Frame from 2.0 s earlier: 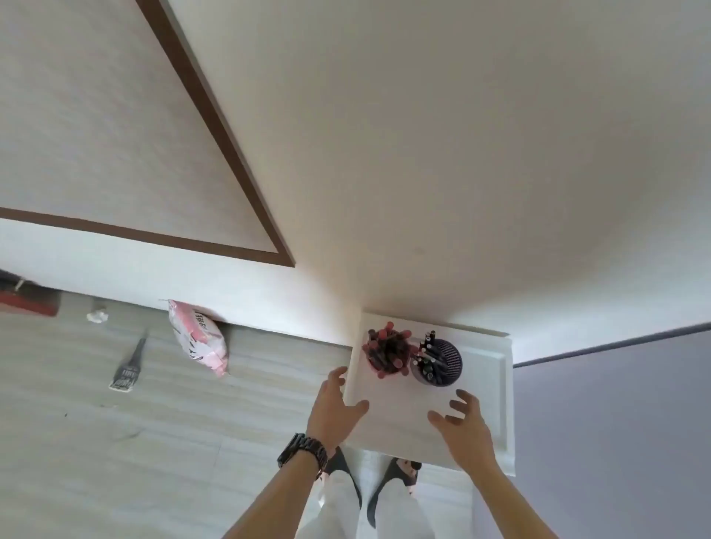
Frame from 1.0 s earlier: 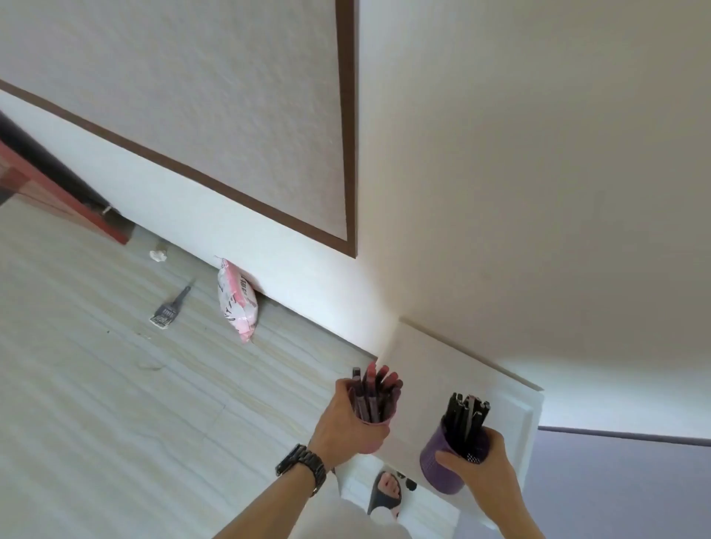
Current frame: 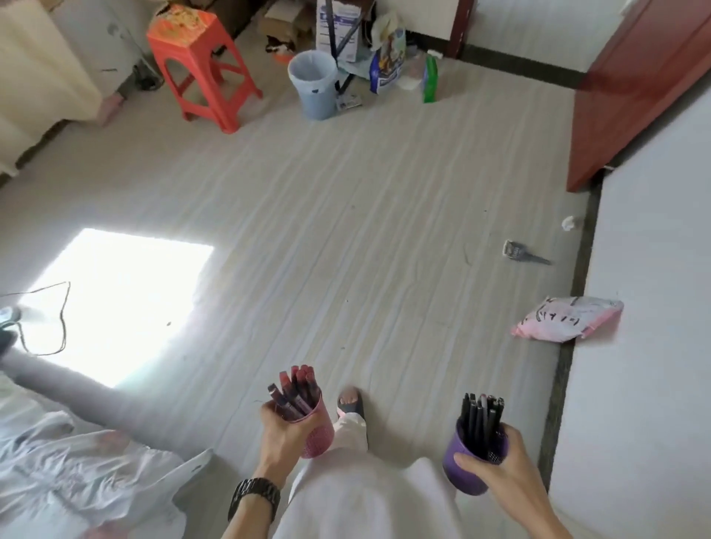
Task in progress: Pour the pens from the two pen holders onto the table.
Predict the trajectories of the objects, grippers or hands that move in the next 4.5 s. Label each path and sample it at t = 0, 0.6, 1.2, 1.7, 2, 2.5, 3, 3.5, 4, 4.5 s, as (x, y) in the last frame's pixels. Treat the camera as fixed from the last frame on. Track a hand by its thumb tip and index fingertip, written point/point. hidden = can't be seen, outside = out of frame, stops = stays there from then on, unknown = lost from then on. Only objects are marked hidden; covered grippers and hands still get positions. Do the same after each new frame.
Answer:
pink mesh pen holder: (311, 428) (277, 301) (269, 185) (219, 92) (215, 71) (195, 8) outside outside outside outside
purple mesh pen holder: (472, 459) (405, 283) (350, 124) (318, 81) (296, 48) outside outside outside outside outside
bunch of red markers: (295, 392) (260, 275) (248, 168) (202, 71) (197, 52) outside outside outside outside outside
bunch of black pens: (481, 421) (409, 258) (345, 111) (322, 68) (300, 37) outside outside outside outside outside
left hand: (327, 416)/(305, 407) (290, 278)/(265, 289) (274, 161)/(253, 189) (226, 70)/(206, 89) (219, 50)/(202, 69) outside/(190, 5) outside outside outside outside
right hand: (458, 460)/(485, 427) (389, 281)/(414, 262) (341, 133)/(351, 113) (305, 80)/(328, 76) (287, 51)/(303, 42) outside outside outside outside outside

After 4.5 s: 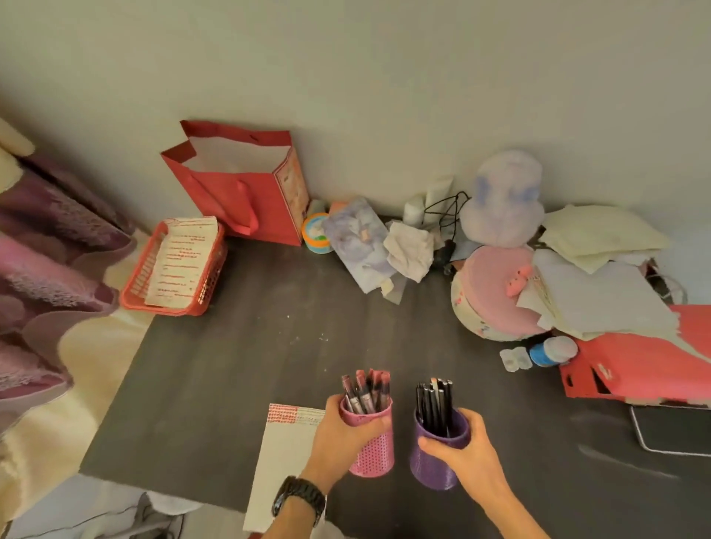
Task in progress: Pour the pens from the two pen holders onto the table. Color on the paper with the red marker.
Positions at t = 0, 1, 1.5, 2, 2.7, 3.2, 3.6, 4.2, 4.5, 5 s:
pink mesh pen holder: (370, 442) (354, 402) (344, 441) (384, 431) (472, 402) stops
purple mesh pen holder: (439, 450) (408, 402) (410, 445) (454, 464) (538, 424) (541, 421) stops
bunch of red markers: (366, 392) (362, 335) (357, 354) stops
bunch of black pens: (434, 406) (399, 337) (406, 357) stops
left hand: (393, 420)/(358, 400) (373, 364)/(336, 369) (369, 404)/(341, 410) (411, 449)/(383, 402) (493, 436)/(469, 375) (477, 436)/(461, 377) (358, 436)/(348, 403) (316, 406)/(306, 363) (317, 398)/(316, 362) (315, 401)/(314, 367)
right hand: (416, 451)/(447, 415) (396, 364)/(403, 389) (397, 415)/(412, 421) (431, 483)/(471, 447) (510, 433)/(565, 416) (514, 434)/(573, 415) (466, 518)/(483, 493) (341, 441)/(354, 388) (338, 409)/(342, 377) (331, 415)/(343, 380)

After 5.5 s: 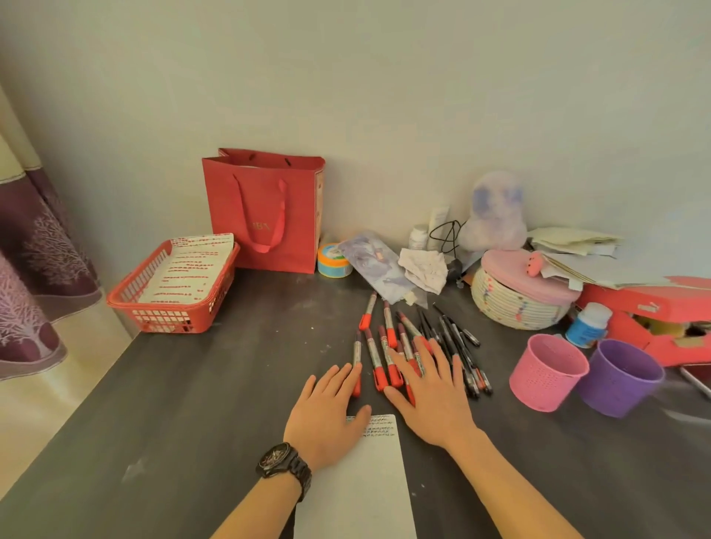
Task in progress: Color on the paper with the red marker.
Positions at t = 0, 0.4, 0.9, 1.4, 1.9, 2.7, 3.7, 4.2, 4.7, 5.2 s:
red marker: (357, 361) (352, 362) (351, 364) (338, 370) (324, 396) (408, 500) (429, 401) (404, 420) stops
red marker cap: (355, 386) (347, 385) (345, 388) (324, 391) (304, 440) hidden (334, 431) stops
lined sheet of paper: (358, 483) (358, 483) (358, 483) (363, 480) (397, 504) stops
left hand: (367, 399)/(357, 355) (353, 392)/(350, 361) (351, 391)/(350, 364) (332, 376)/(331, 365) (305, 402)/(331, 415) (382, 457)/(368, 517) (361, 463)/(347, 427) (352, 450)/(333, 434) (355, 449)/(341, 423) (353, 451)/(333, 432)
right hand: (387, 385)/(393, 345) (377, 386)/(369, 357) (386, 373)/(387, 361) (380, 448)/(377, 424) (417, 494)/(418, 459) (447, 430)/(462, 483) (397, 379)/(394, 396) (366, 402)/(375, 422) (365, 411)/(370, 428) (366, 411)/(370, 428)

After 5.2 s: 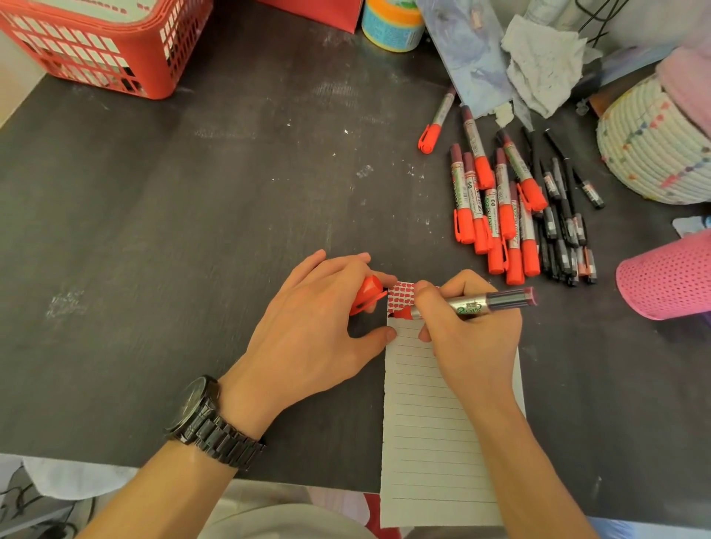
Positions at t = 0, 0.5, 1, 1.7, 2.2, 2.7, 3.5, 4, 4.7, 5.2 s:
red marker: (465, 306) (467, 306) (489, 304) (523, 323) (554, 329) (515, 329) (622, 407) (656, 453) (670, 518) outside
red marker cap: (368, 295) (367, 295) (368, 297) (375, 283) (395, 296) (418, 312) (595, 375) (646, 391) (652, 430) (617, 507)
left hand: (398, 333)/(375, 306) (399, 333)/(391, 304) (399, 335)/(392, 282) (371, 282)/(373, 293) (385, 302)/(379, 284) (399, 309)/(400, 289) (526, 294)/(518, 315) (552, 296)/(568, 351) (583, 202)/(536, 279) (527, 269)/(488, 338)
right hand: (423, 282)/(427, 308) (425, 282)/(428, 309) (446, 267)/(452, 300) (514, 309)/(494, 312) (531, 308)/(525, 310) (515, 302)/(489, 312) (592, 343)/(496, 381) (626, 386)/(519, 438) (555, 428)/(490, 470) (530, 452)/(491, 528)

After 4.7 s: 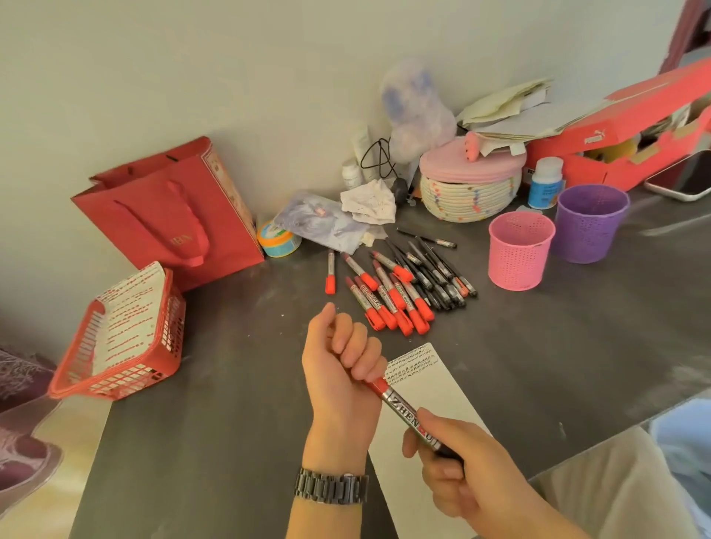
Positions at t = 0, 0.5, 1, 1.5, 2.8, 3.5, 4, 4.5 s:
red marker: (408, 415) (405, 446) (367, 440) (221, 483) hidden (226, 500) stops
red marker: (330, 271) (330, 271) (330, 271) (330, 271) (317, 295) (393, 379) (435, 431) (463, 369)
red marker cap: (377, 385) (380, 418) (319, 473) hidden hidden outside stops
red marker cap: (330, 286) (330, 286) (330, 286) (330, 286) hidden (372, 408) (346, 425) (319, 442)
left hand: (339, 305)/(339, 349) (346, 344)/(335, 389) (348, 449)/(362, 429) (220, 510)/(223, 500) (311, 310)/(317, 308) (348, 398)/(379, 397) (395, 419)/(394, 481) (295, 420)/(322, 475)
right hand: (415, 409)/(404, 458) (407, 432)/(413, 492) (360, 434)/(372, 420) (415, 402)/(412, 367) (420, 405)/(416, 385) (398, 367)/(393, 359) (439, 364)/(459, 411) (471, 301)/(491, 343)

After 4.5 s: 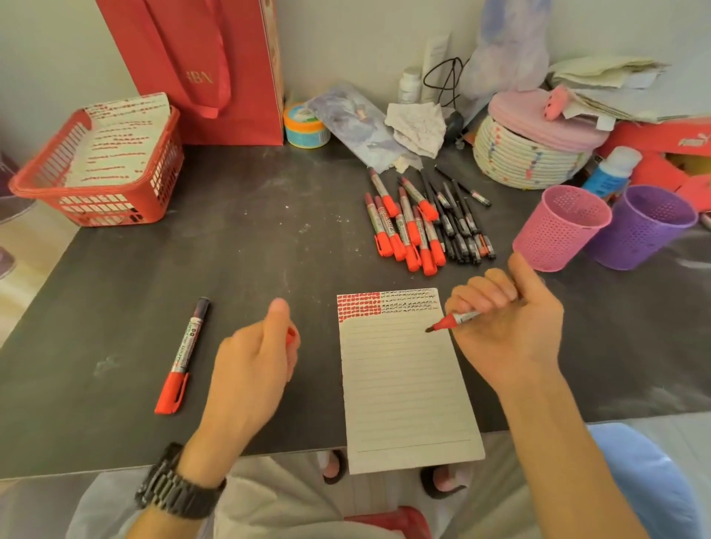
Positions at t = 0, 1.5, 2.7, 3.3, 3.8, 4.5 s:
red marker: (464, 317) (381, 287) (384, 287) (395, 276) (421, 271) (456, 305)
red marker cap: (292, 335) (308, 303) (309, 304) (310, 304) (308, 310) (366, 320)
left hand: (284, 301)/(293, 362) (352, 336)/(322, 304) (353, 339)/(335, 305) (352, 337)/(336, 307) (345, 328)/(339, 308) (387, 334)/(384, 309)
right hand: (508, 253)/(513, 299) (367, 286)/(374, 301) (368, 285)/(372, 301) (381, 275)/(389, 292) (424, 268)/(400, 271) (449, 293)/(443, 308)

